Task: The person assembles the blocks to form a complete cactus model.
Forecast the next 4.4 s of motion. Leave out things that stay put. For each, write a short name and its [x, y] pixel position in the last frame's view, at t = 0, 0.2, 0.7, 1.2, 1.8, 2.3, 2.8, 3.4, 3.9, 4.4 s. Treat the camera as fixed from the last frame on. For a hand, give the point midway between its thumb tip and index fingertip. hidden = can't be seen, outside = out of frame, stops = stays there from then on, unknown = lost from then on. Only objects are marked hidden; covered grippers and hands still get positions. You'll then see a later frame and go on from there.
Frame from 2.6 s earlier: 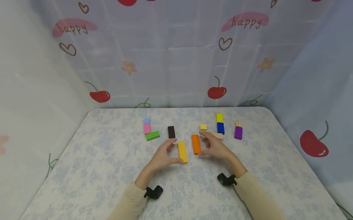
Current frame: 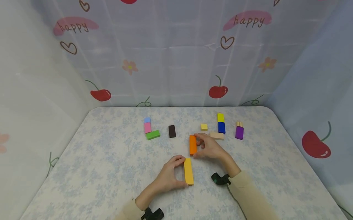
long orange block: [193, 145] [192, 147] [189, 151] stops
left hand: [189, 171] [192, 175] [192, 177] [192, 176] [192, 176] [192, 176] [192, 176] [192, 164] stops
right hand: [195, 145] [193, 146] [191, 150] [191, 149] [192, 151] [192, 151] [192, 150] [195, 145] [206, 125] [207, 124]

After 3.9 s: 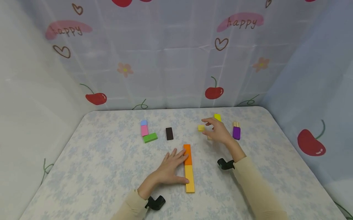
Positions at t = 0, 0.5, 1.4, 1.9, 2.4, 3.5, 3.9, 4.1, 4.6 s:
small pale yellow cube: [201, 128] [201, 128] [201, 128] [199, 127] [191, 133] [186, 140] stops
right hand: [203, 126] [204, 125] [203, 128] [202, 126] [194, 133] [189, 140] stops

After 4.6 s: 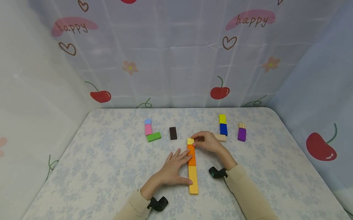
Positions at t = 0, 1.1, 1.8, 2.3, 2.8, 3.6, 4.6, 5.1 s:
natural wood block: [221, 138] [221, 138] [219, 138] [219, 137] [218, 138] [216, 139] [203, 149] [202, 151]
right hand: [193, 141] [221, 137] [225, 138] [226, 138] [226, 138] [224, 140] [211, 149] [210, 151]

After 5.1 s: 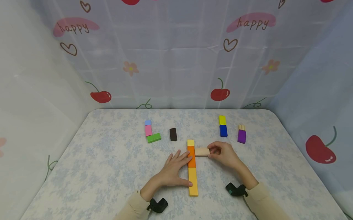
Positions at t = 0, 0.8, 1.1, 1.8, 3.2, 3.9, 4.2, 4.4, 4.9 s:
right hand: [210, 152] [209, 153] [209, 153] [209, 153] [224, 128] [224, 129] stops

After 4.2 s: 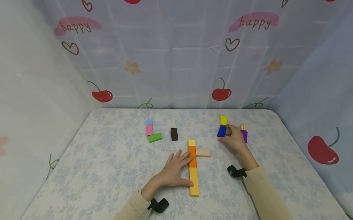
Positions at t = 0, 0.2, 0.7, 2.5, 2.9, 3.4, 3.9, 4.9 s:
dark blue block: [222, 131] [221, 131] [220, 131] [208, 142] stops
right hand: [225, 131] [225, 131] [225, 131] [212, 143] [211, 143] [211, 143] [213, 142] [225, 118]

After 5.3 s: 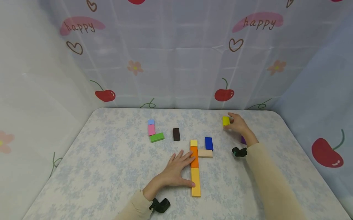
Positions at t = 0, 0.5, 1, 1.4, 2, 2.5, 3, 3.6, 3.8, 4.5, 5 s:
short lemon yellow block: [226, 122] [224, 122] [223, 123] [220, 123] [211, 128] [208, 130] stops
right hand: [228, 120] [228, 122] [227, 123] [224, 123] [214, 127] [211, 130] [211, 131] [211, 131] [210, 130] [211, 129] [210, 134]

